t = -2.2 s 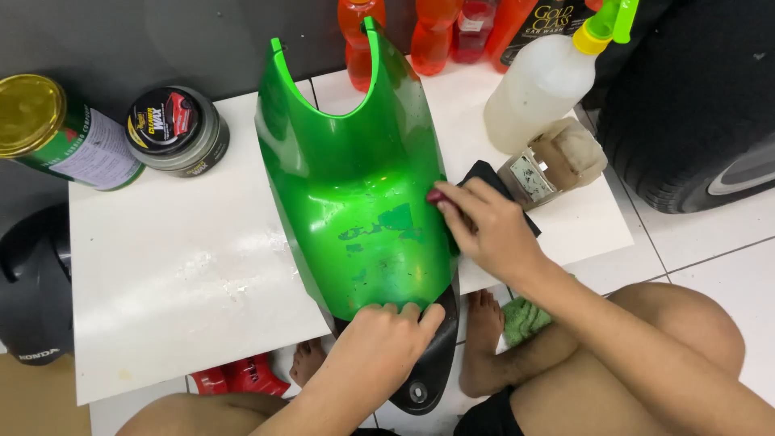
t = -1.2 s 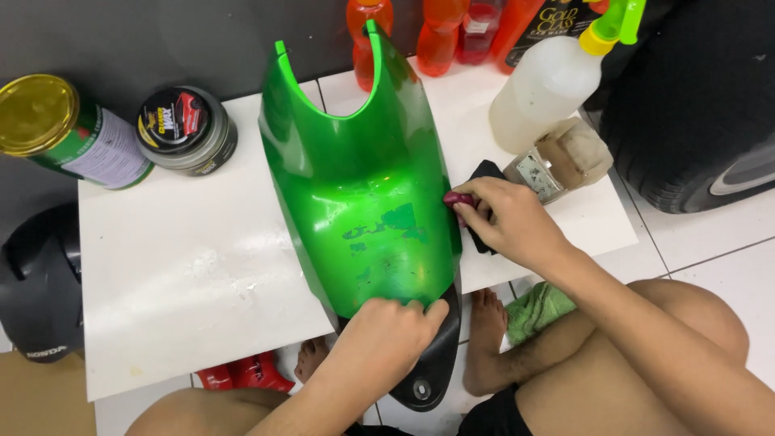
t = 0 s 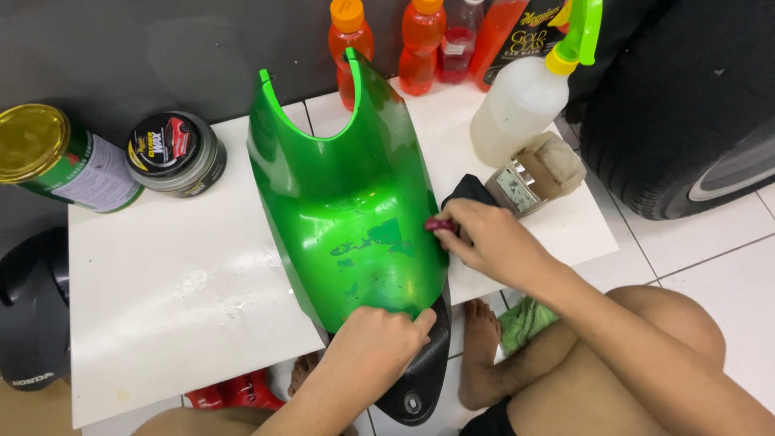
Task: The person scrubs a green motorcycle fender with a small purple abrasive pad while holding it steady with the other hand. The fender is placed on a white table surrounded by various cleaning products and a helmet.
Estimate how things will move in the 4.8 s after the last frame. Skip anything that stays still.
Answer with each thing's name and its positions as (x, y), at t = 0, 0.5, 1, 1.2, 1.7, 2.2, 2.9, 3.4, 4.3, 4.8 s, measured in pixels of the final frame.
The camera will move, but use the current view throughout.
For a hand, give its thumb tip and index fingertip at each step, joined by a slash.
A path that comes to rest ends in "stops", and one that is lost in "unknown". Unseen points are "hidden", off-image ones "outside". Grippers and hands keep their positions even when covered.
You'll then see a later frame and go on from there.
green and black motorcycle fender: (354, 235) (352, 236) (343, 236) stops
small purple abrasive pad: (438, 225) (494, 174) (543, 143) (534, 149) (516, 161) (518, 169) (509, 170) (500, 171) (519, 162) (521, 159)
small cut-open plastic container with label: (535, 176) (535, 176) (535, 176) (535, 176) (535, 176) (535, 176) (524, 182) (511, 184) (524, 184) (524, 184)
left hand: (424, 343)/(416, 329) (422, 345)/(411, 335) (412, 350)/(406, 328) (408, 353)/(399, 336) (407, 354)/(399, 334) (405, 355)/(397, 334) (403, 356)/(396, 336) (409, 354)/(400, 334) stops
right hand: (441, 235)/(451, 235) (495, 184)/(505, 179) (536, 150)/(549, 148) (536, 158)/(544, 149) (515, 164)/(514, 163) (528, 178)/(518, 166) (521, 182)/(510, 173) (509, 176)/(499, 176) (505, 182)/(529, 152) (507, 172)/(499, 159)

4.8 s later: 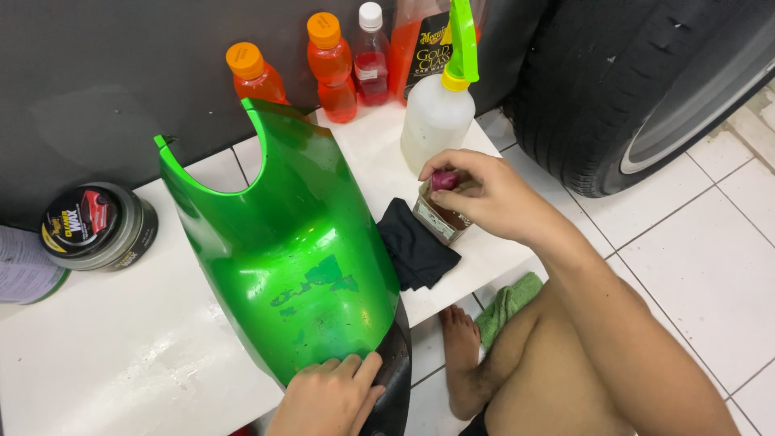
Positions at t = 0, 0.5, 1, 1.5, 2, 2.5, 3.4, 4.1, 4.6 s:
small purple abrasive pad: (444, 180) (440, 184) (441, 186) (434, 189) (354, 242) (341, 217) (326, 235) (319, 237) (314, 260)
left hand: (378, 391)/(370, 367) (378, 386)/(368, 368) (377, 385)/(365, 369) (369, 398)/(359, 377) (329, 342)/(248, 258) (334, 346)/(255, 260) (331, 345)/(253, 258) (337, 363)/(255, 257) (336, 360)/(249, 289)
right hand: (434, 195)/(424, 183) (429, 187)/(418, 183) (425, 199)/(421, 180) (425, 201)/(423, 183) (348, 250)/(346, 240) (331, 228)/(333, 215) (319, 247)/(317, 237) (311, 248)/(309, 235) (312, 266)/(306, 257)

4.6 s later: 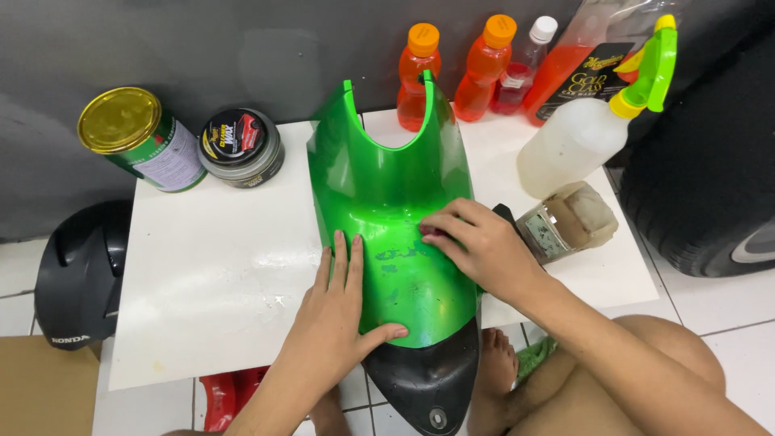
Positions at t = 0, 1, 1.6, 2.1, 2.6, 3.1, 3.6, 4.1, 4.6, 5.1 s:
small purple abrasive pad: (430, 230) (420, 168) (415, 174) (433, 145) (439, 116) (434, 115) (433, 82) (427, 76) (431, 94) (435, 111)
right hand: (426, 235)/(424, 225) (409, 174)/(419, 168) (415, 186)/(414, 172) (432, 150)/(430, 137) (438, 117)/(434, 111) (434, 118)/(430, 110) (436, 88)/(430, 80) (433, 83)/(428, 81) (436, 86)/(432, 76) (437, 112)/(434, 107)

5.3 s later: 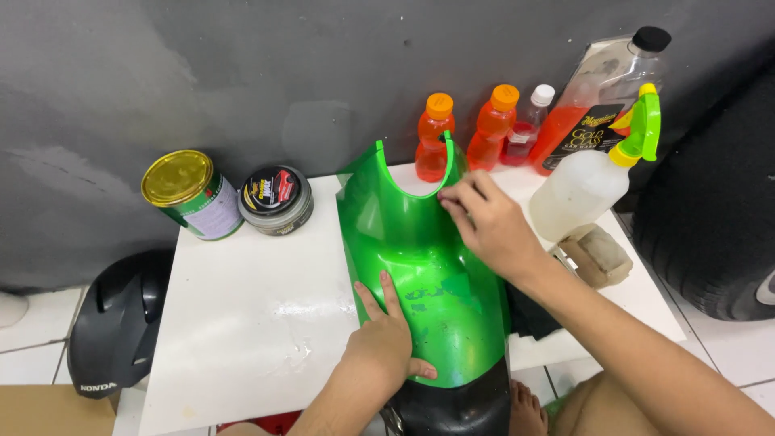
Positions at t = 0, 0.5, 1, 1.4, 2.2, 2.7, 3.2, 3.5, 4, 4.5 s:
small purple abrasive pad: (444, 199) (438, 220) (446, 243) (461, 233) (451, 251) (460, 287) (470, 289) (477, 296) (484, 291) (472, 293)
left hand: (439, 379)/(382, 277) (441, 378)/(383, 275) (440, 380)/(383, 277) (438, 380)/(383, 278) (440, 380)/(384, 279) (436, 380)/(386, 282) (437, 378)/(386, 282) (435, 379)/(385, 283) (436, 379)/(386, 283) (437, 417)/(385, 282)
right hand: (447, 203)/(446, 197) (434, 225)/(432, 215) (440, 249)/(438, 238) (453, 239)/(458, 230) (453, 255)/(446, 246) (460, 294)/(451, 284) (461, 296)/(460, 288) (470, 303)/(467, 295) (477, 295)/(477, 282) (464, 296)/(463, 283)

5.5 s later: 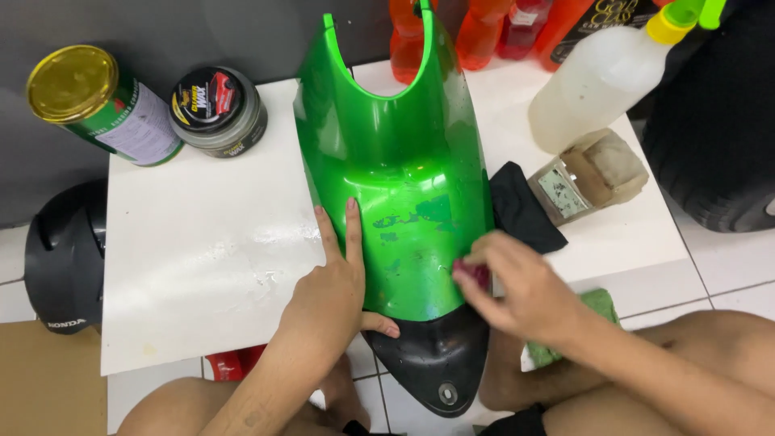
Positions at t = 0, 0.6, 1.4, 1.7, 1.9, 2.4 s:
small purple abrasive pad: (470, 271) (474, 256) (477, 199) (472, 174) (457, 184) (449, 176)
left hand: (402, 339)/(349, 207) (400, 342)/(346, 210) (408, 347)/(347, 203) (438, 318)/(347, 203) stops
right hand: (455, 276)/(468, 272) (486, 266)/(474, 240) (475, 203)/(470, 193) (471, 178)/(465, 163) (455, 187)/(446, 176) (444, 179)/(436, 172)

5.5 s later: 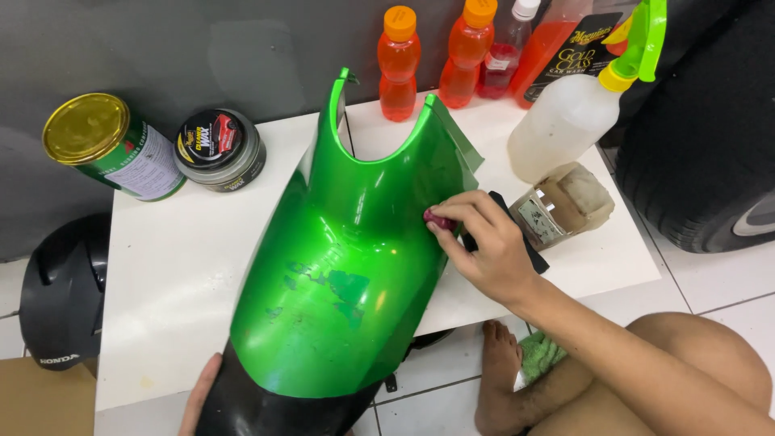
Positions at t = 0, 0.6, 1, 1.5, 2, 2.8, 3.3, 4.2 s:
green and black motorcycle fender: (339, 272) (289, 259) (294, 264) (294, 276) (314, 251) (320, 239) stops
small purple abrasive pad: (437, 218) (406, 223) (404, 224) (407, 250) (426, 208) (411, 197) (388, 209) (421, 163)
left hand: outside/(247, 339) (123, 401)/(162, 311) (187, 351)/(186, 305) (182, 365)/(180, 307) (209, 327)/(207, 277) (265, 301)/(213, 230) (347, 290)/(270, 195) (347, 292)/(273, 194)
right hand: (434, 219)/(431, 211) (406, 226)/(404, 218) (404, 226)/(404, 221) (406, 257)/(408, 250) (422, 208)/(424, 203) (410, 197)/(409, 192) (390, 217)/(386, 202) (417, 161)/(415, 150)

